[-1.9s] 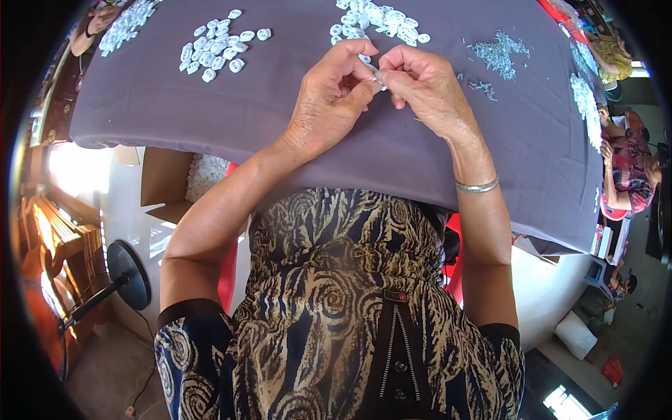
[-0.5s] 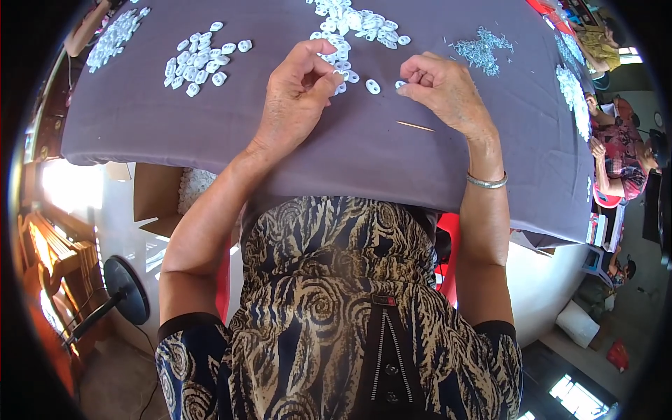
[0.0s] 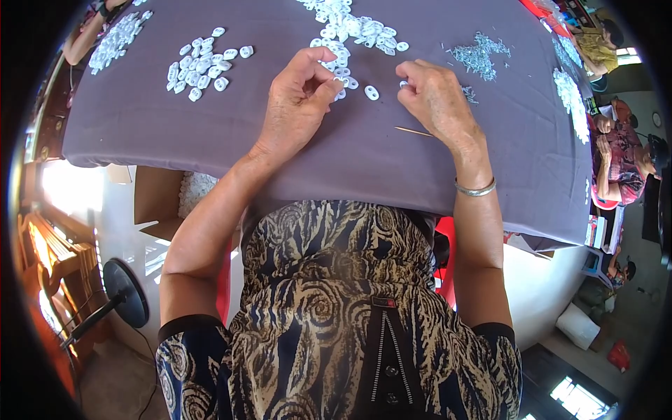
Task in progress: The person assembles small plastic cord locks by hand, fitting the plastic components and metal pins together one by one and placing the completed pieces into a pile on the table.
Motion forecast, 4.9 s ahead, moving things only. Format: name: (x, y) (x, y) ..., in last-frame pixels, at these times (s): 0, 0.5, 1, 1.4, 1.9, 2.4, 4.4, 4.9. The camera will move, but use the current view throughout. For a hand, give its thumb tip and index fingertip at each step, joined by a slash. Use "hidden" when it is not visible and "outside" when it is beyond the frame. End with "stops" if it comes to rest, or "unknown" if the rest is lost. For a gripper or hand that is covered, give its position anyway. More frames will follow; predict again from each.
white oval cord lock housing: (404, 84) (401, 80) (385, 75) (364, 79) stops
small white cord lock plunger: (343, 83) (344, 83) (359, 95) (362, 99) stops
left hand: (338, 82)/(336, 63) (339, 83)/(337, 63) (354, 96)/(355, 70) (356, 101)/(357, 74) stops
right hand: (409, 86)/(407, 76) (405, 79)/(410, 75) (390, 76)/(389, 72) (373, 73)/(366, 71) stops

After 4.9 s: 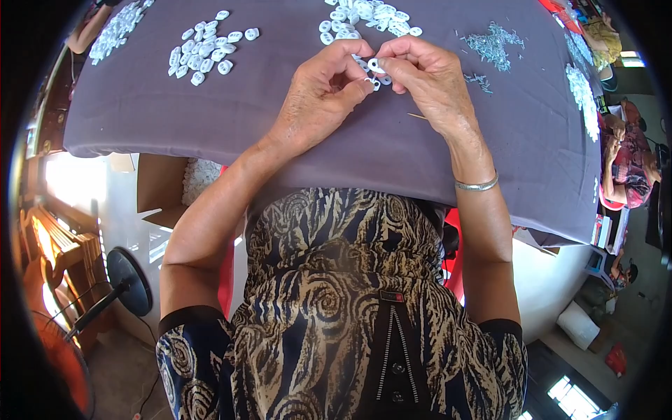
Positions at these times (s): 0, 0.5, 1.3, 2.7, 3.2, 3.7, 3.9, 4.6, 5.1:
white oval cord lock housing: (376, 65) (375, 65) (375, 64) (374, 70) (368, 73) (368, 87) (351, 80) (291, 61) (250, 53)
left hand: (369, 86)/(372, 58) (368, 86)/(374, 58) (366, 84)/(373, 56) (358, 70)/(370, 58) (366, 75)/(366, 53) (362, 76)/(376, 56) (359, 75)/(376, 60) (250, 35)/(253, 25) (308, 37)/(308, 31)

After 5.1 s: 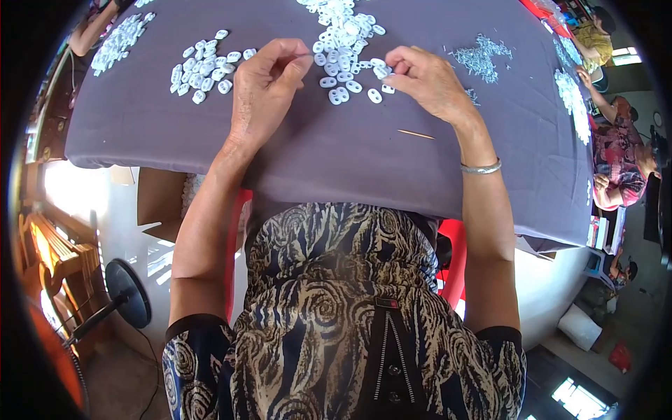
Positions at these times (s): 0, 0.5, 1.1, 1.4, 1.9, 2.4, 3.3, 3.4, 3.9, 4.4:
small white cord lock plunger: hidden hidden hidden (387, 83) (392, 72) (361, 88) (358, 93) (360, 94) (359, 90) (356, 86)
left hand: (305, 58)/(305, 52) (315, 51)/(313, 87) (313, 52)/(308, 89) (328, 62)/(311, 92) (329, 65)/(320, 92) (360, 95)/(361, 71) (354, 90)/(359, 68) (354, 92)/(360, 70) (352, 89)/(351, 71) (348, 82)/(350, 66)
right hand: (390, 80)/(394, 67) (392, 71)/(392, 67) (390, 73)/(389, 64) (392, 81)/(393, 75) (394, 70)/(394, 69) (368, 84)/(362, 76) (364, 93)/(367, 90) (364, 95)/(370, 94) (367, 88)/(363, 89) (365, 85)/(360, 85)

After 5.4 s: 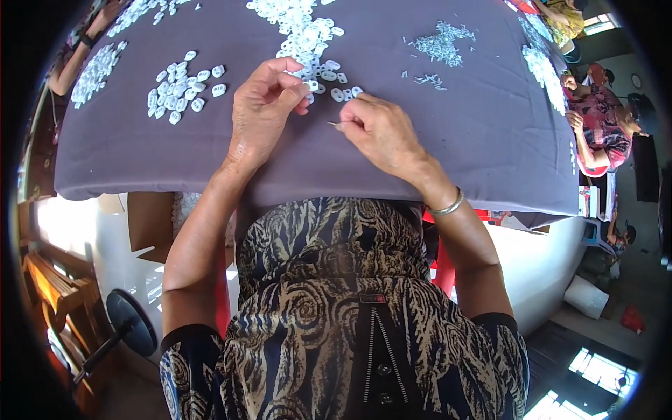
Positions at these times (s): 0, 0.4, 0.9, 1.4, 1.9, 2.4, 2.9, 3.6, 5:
small white cord lock plunger: (311, 86) (303, 88) (306, 92) (327, 94) (330, 99) (328, 101) (329, 100) (310, 93) (325, 95)
white oval cord lock housing: (357, 92) (357, 92) (357, 92) (357, 92) (357, 92) (357, 92) (357, 92) (357, 92) (349, 78)
tiny metal spring pin: hidden hidden (397, 75) (332, 82) (329, 89) (326, 93) (328, 92) hidden (325, 87)
left hand: (302, 85)/(302, 69) (299, 84)/(298, 69) (303, 87)/(303, 72) (322, 95)/(321, 74) (325, 100)/(325, 73) (322, 101)/(318, 76) (325, 101)/(319, 78) (309, 89)/(302, 69) (318, 95)/(314, 71)
right hand: (346, 123)/(357, 121) (412, 71)/(414, 69) (400, 75)/(406, 72) (338, 81)/(337, 79) (335, 84)/(330, 77) (335, 86)/(330, 81) (334, 83)/(329, 77) (371, 84)/(368, 79) (357, 77)/(351, 69)

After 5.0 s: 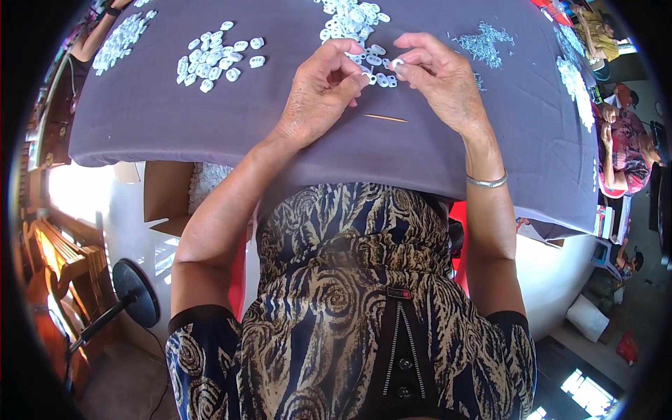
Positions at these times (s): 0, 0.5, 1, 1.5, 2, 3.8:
small white cord lock plunger: (371, 79) (380, 90) (380, 92) (379, 90) (368, 79) (374, 87)
white oval cord lock housing: (396, 65) (388, 72) (385, 75) (379, 81) (373, 73) (372, 81)
tiny metal spring pin: (372, 70) (380, 82) (381, 83) hidden hidden hidden
left hand: (364, 78)/(362, 53) (372, 90)/(379, 61) (373, 90)/(378, 62) (373, 89)/(375, 62) (366, 81)/(362, 55) (363, 79)/(367, 55)
right hand: (404, 65)/(398, 56) (391, 68)/(383, 60) (390, 71)/(381, 65) (386, 75)/(379, 71) (378, 82)/(372, 69) (362, 96)/(372, 73)

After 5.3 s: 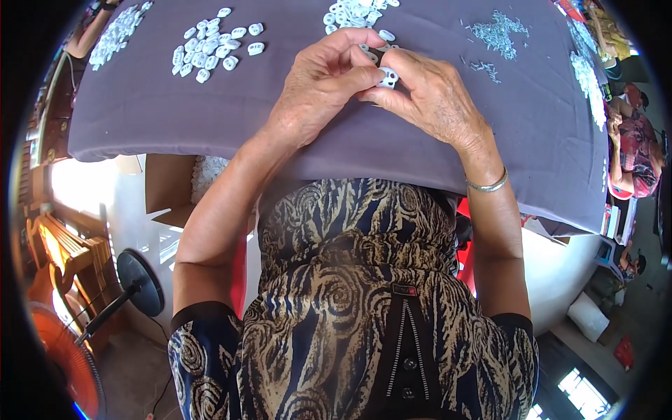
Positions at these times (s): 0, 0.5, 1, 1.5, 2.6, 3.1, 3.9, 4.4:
white oval cord lock housing: (387, 77) (380, 83) (300, 32) hidden hidden hidden hidden hidden
small white cord lock plunger: hidden hidden (402, 69) (402, 67) (391, 67) (383, 55) (384, 51) (376, 59)
left hand: (379, 72)/(386, 46) (375, 72)/(383, 51) (288, 26)/(298, 13) (266, 16)/(268, 5) (380, 75)/(393, 60) (373, 57)/(369, 41) (367, 62)/(369, 43) (371, 64)/(378, 56)
right hand: (368, 94)/(394, 74) (363, 90)/(387, 85) (422, 41)/(431, 39) (405, 68)/(407, 59) (397, 62)/(387, 60) (391, 54)/(385, 52) (396, 53)/(389, 52) (386, 60)/(381, 63)

